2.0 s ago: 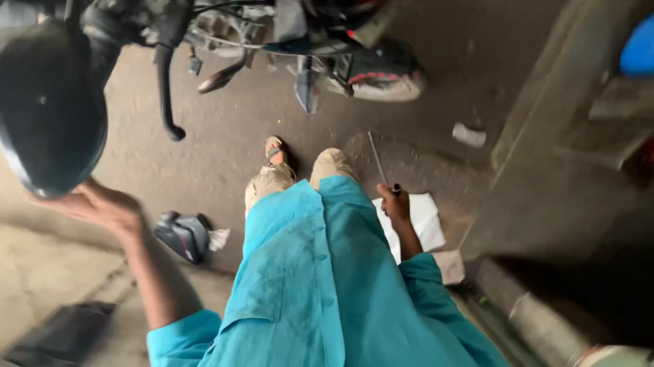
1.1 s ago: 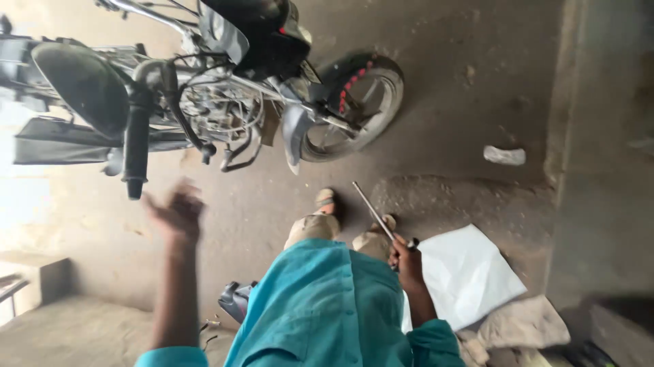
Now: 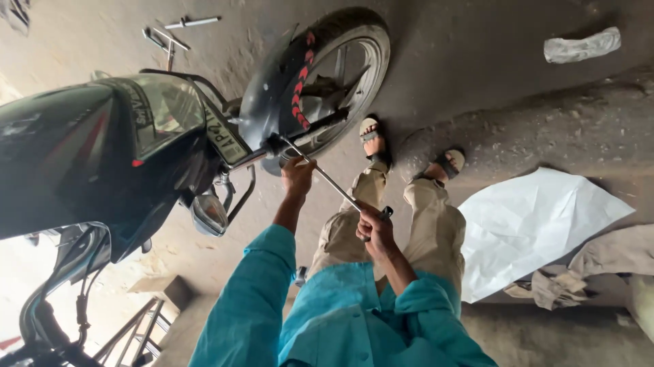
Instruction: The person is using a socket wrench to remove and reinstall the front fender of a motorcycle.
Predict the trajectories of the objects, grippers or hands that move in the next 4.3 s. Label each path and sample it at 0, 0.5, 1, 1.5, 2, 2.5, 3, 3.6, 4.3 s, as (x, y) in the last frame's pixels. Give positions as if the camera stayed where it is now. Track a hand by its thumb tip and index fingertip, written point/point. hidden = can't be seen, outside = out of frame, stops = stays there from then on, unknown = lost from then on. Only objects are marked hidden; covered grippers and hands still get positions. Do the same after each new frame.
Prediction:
T-handle socket wrench: (335, 186) (332, 183) (324, 182) (324, 179) (322, 178) (321, 180) (331, 174) (318, 181) (318, 180)
left hand: (315, 164)/(304, 159) (313, 162)/(304, 159) (403, 237)/(390, 211) (389, 208)/(381, 215) (388, 206)/(380, 208) (394, 209)/(383, 213) (351, 208)/(345, 213) (309, 171)/(317, 169) (315, 177)/(320, 172)
right hand: (364, 213)/(356, 204) (362, 211)/(357, 205) (367, 218)/(354, 214) (368, 223)/(356, 219) (369, 222)/(359, 218) (355, 228)/(352, 218) (379, 198)/(375, 185) (342, 212)/(352, 215) (338, 203)/(340, 205)

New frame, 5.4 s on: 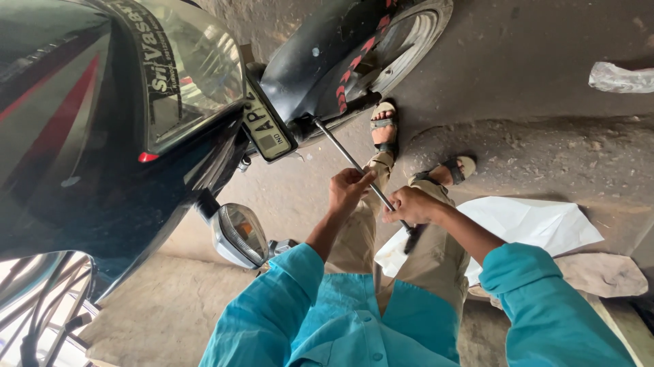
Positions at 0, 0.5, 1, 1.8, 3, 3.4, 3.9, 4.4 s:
T-handle socket wrench: (365, 176) (365, 182) (368, 173) (454, 196) (358, 202) (354, 205) (349, 193) (351, 190)
left hand: (373, 172)/(368, 174) (362, 170)/(363, 157) (316, 127)/(324, 124) (342, 155)/(346, 153) (328, 154)/(324, 151) (326, 154)/(326, 153) (423, 257)/(407, 252) (419, 242)/(413, 246)
right hand: (385, 224)/(391, 209) (387, 224)/(391, 216) (393, 209)/(397, 213) (452, 238)/(448, 235) (383, 239)/(378, 227) (373, 247)/(369, 232) (405, 230)/(384, 230) (396, 228)/(386, 233)

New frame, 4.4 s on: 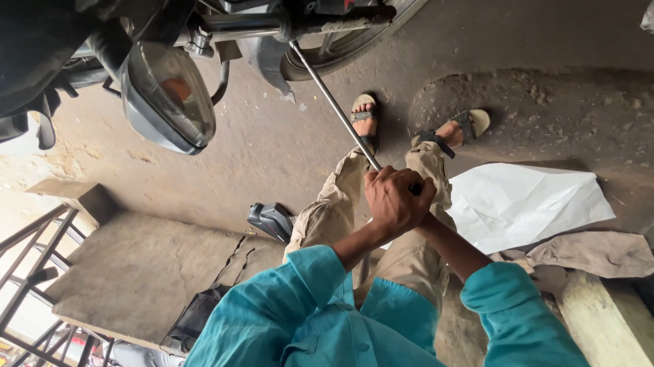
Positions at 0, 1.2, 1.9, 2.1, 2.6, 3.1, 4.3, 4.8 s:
T-handle socket wrench: (346, 123) (343, 120) (342, 125) (341, 127) (343, 126) (343, 128) outside outside
black motorcycle front end (handlebar, headlight and wheel): (66, 31) (66, 31) (66, 31) (66, 31) (66, 31) (66, 31) (66, 31) outside
left hand: (430, 184)/(420, 190) (351, 119)/(353, 126) (346, 122)/(351, 125) (328, 115)/(343, 104) (284, 52)/(296, 46) (287, 51)/(300, 48) (197, 363)/outside outside
right hand: (396, 180)/(384, 185) (354, 179)/(371, 169) (350, 165)/(355, 171) (359, 165)/(355, 169) (354, 157)/(351, 167) (346, 161)/(353, 169) outside/(647, 320) outside

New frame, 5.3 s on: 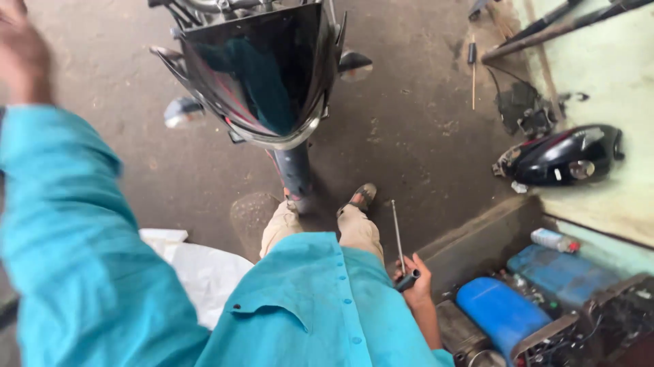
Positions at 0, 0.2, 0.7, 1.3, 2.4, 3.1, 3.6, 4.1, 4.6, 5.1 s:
T-handle socket wrench: (400, 248) (408, 241) (442, 198) (420, 190) (328, 167) (326, 170) (323, 163) (312, 181) (323, 167) (326, 168)
black motorcycle front end (handlebar, headlight and wheel): (264, 82) (264, 82) (298, 93) (248, 107) (277, 81) stops
left hand: (38, 23)/(45, 46) (184, 113)/(171, 117) (311, 122)/(234, 126) (231, 142)/(197, 147) (308, 154)/(303, 163) (315, 150)/(304, 157) (383, 169)/(373, 171) (375, 172)/(370, 172) (328, 170)/(322, 182) (324, 160)/(322, 162)
right hand: (416, 253)/(401, 257) (427, 243)/(409, 249) (462, 215)/(446, 207) (448, 209)/(435, 200) (358, 178)/(349, 173) (354, 188)/(349, 193) (362, 188)/(347, 190) (346, 230)/(337, 225) (360, 190)/(348, 176) (348, 180)/(347, 185)

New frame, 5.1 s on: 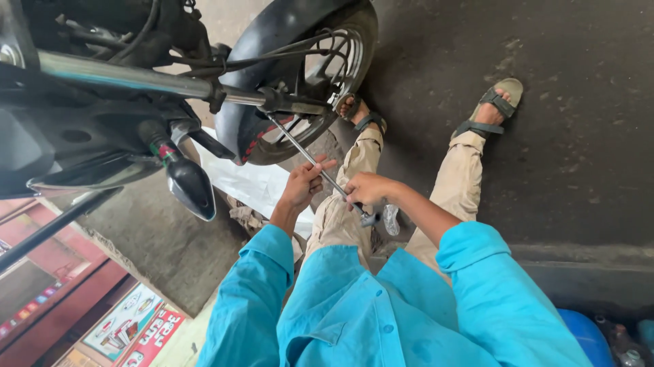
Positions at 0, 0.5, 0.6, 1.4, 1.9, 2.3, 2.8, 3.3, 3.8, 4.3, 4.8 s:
T-handle socket wrench: (322, 172) (324, 173) (325, 173) (327, 175) (326, 176) (325, 171) (327, 174) (393, 166) (396, 160) (370, 158) (346, 155)
left hand: (319, 163)/(327, 156) (315, 163)/(321, 156) (314, 160)/(322, 154) (317, 161)/(316, 169) (317, 155)/(319, 159) (287, 137)/(295, 139) (268, 113)/(279, 117) (307, 139)/(311, 136) (306, 125)/(308, 127) (332, 122)/(342, 136) (312, 116)/(320, 124)
right hand: (349, 201)/(348, 203) (339, 192)/(339, 201) (339, 196)/(342, 202) (329, 197)/(339, 188) (332, 196)/(341, 190) (333, 186)/(336, 190) (328, 191)/(341, 192) (389, 192)/(388, 197) (393, 191)/(392, 175) (385, 201)/(382, 178) (380, 197)/(370, 179)

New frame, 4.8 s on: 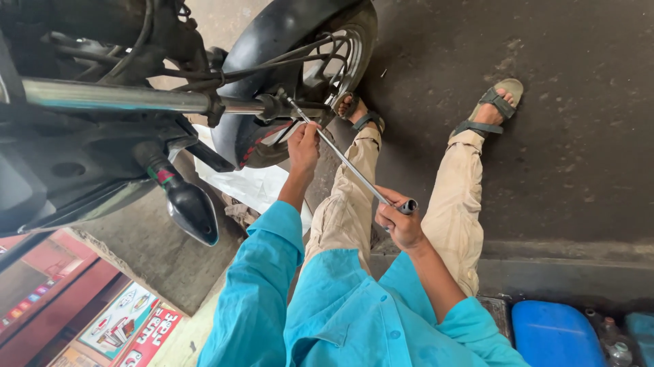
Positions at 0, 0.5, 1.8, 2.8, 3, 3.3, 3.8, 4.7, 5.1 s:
left hand: (312, 123)/(320, 130) (313, 120)/(317, 133) (369, 201)/(361, 207) (341, 146)/(344, 147) (337, 151)/(343, 134) (340, 143)/(341, 153) (337, 144)/(338, 148) (336, 138)/(339, 147) (334, 142)/(341, 135)
right hand: (382, 207)/(372, 188) (387, 200)/(372, 192) (400, 189)/(401, 180) (353, 187)/(355, 182) (354, 172)/(350, 177) (353, 184)/(361, 169) (352, 180)/(362, 172) (353, 185)/(364, 174) (357, 180)/(363, 184)

